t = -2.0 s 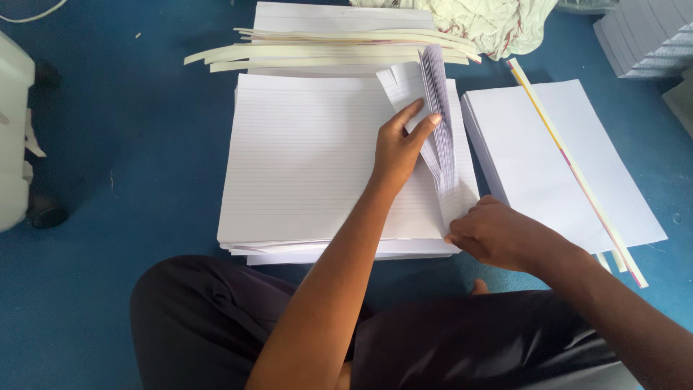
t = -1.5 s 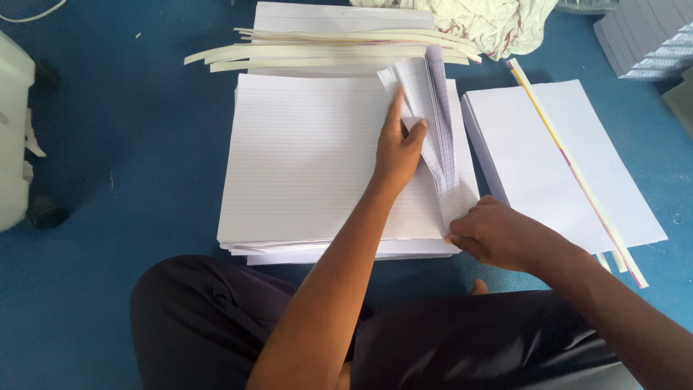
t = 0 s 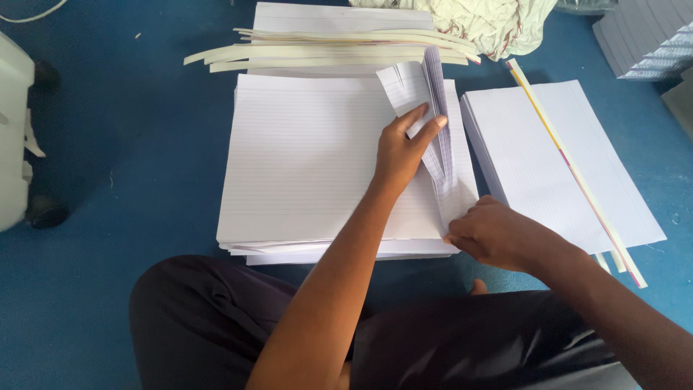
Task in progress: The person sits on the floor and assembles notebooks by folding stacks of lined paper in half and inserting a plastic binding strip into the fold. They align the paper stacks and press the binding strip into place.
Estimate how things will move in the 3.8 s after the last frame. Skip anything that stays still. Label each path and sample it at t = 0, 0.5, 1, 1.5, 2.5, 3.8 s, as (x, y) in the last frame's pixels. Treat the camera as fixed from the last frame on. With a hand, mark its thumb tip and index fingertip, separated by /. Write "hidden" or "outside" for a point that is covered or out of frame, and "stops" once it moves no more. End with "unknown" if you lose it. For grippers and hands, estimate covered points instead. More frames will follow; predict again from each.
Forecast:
left hand: (443, 122)/(425, 106) (440, 123)/(428, 106) (425, 126)/(433, 108) (443, 124)/(428, 107) (445, 125)/(429, 108) (427, 127)/(425, 106)
right hand: (444, 241)/(463, 248) (444, 240)/(465, 248) (446, 242)/(466, 245) (445, 239)/(468, 248) (444, 240)/(467, 249) (445, 240)/(486, 239)

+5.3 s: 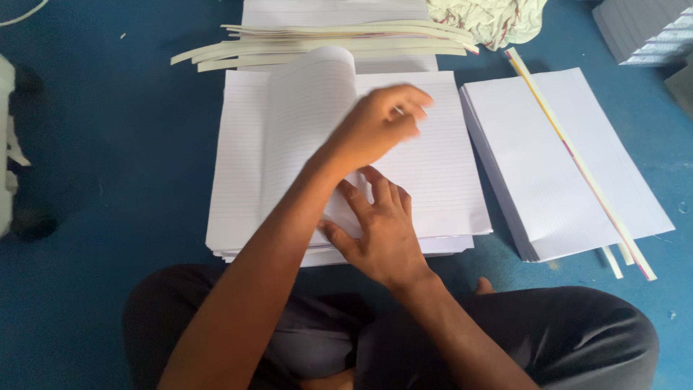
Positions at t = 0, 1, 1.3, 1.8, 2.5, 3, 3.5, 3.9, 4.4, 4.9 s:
bunch of lined paper sheets: (428, 163) (428, 163) (425, 168) (427, 168) (430, 168) (430, 168) (420, 164) (422, 154) (427, 150) (426, 148)
left hand: (412, 128)/(427, 105) (422, 162)/(428, 150) (418, 165)/(427, 148) (417, 164)/(428, 147) (425, 154)/(426, 146) (437, 135)/(439, 126) (426, 105)/(423, 114) (409, 90)/(417, 110) (403, 84)/(412, 110) (392, 87)/(405, 106)
right hand: (325, 227)/(342, 177) (466, 200)/(488, 194) (466, 197)/(488, 188) (470, 191)/(488, 179) (485, 206)/(480, 232) (481, 206)/(492, 232) (436, 207)/(457, 227) (439, 224)/(449, 237) (441, 224)/(461, 235) (448, 234)/(462, 240)

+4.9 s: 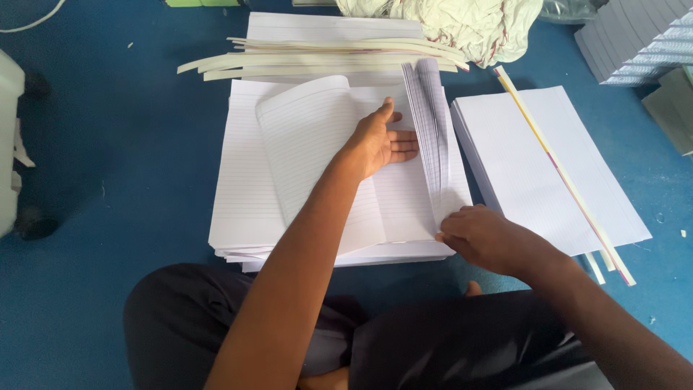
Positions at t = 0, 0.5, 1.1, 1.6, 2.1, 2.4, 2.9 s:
left hand: (388, 100)/(400, 118) (392, 100)/(402, 119) (394, 101)/(402, 119) (405, 96)/(415, 119) (422, 117)/(421, 126) (420, 121)/(416, 124) (415, 126)/(400, 111)

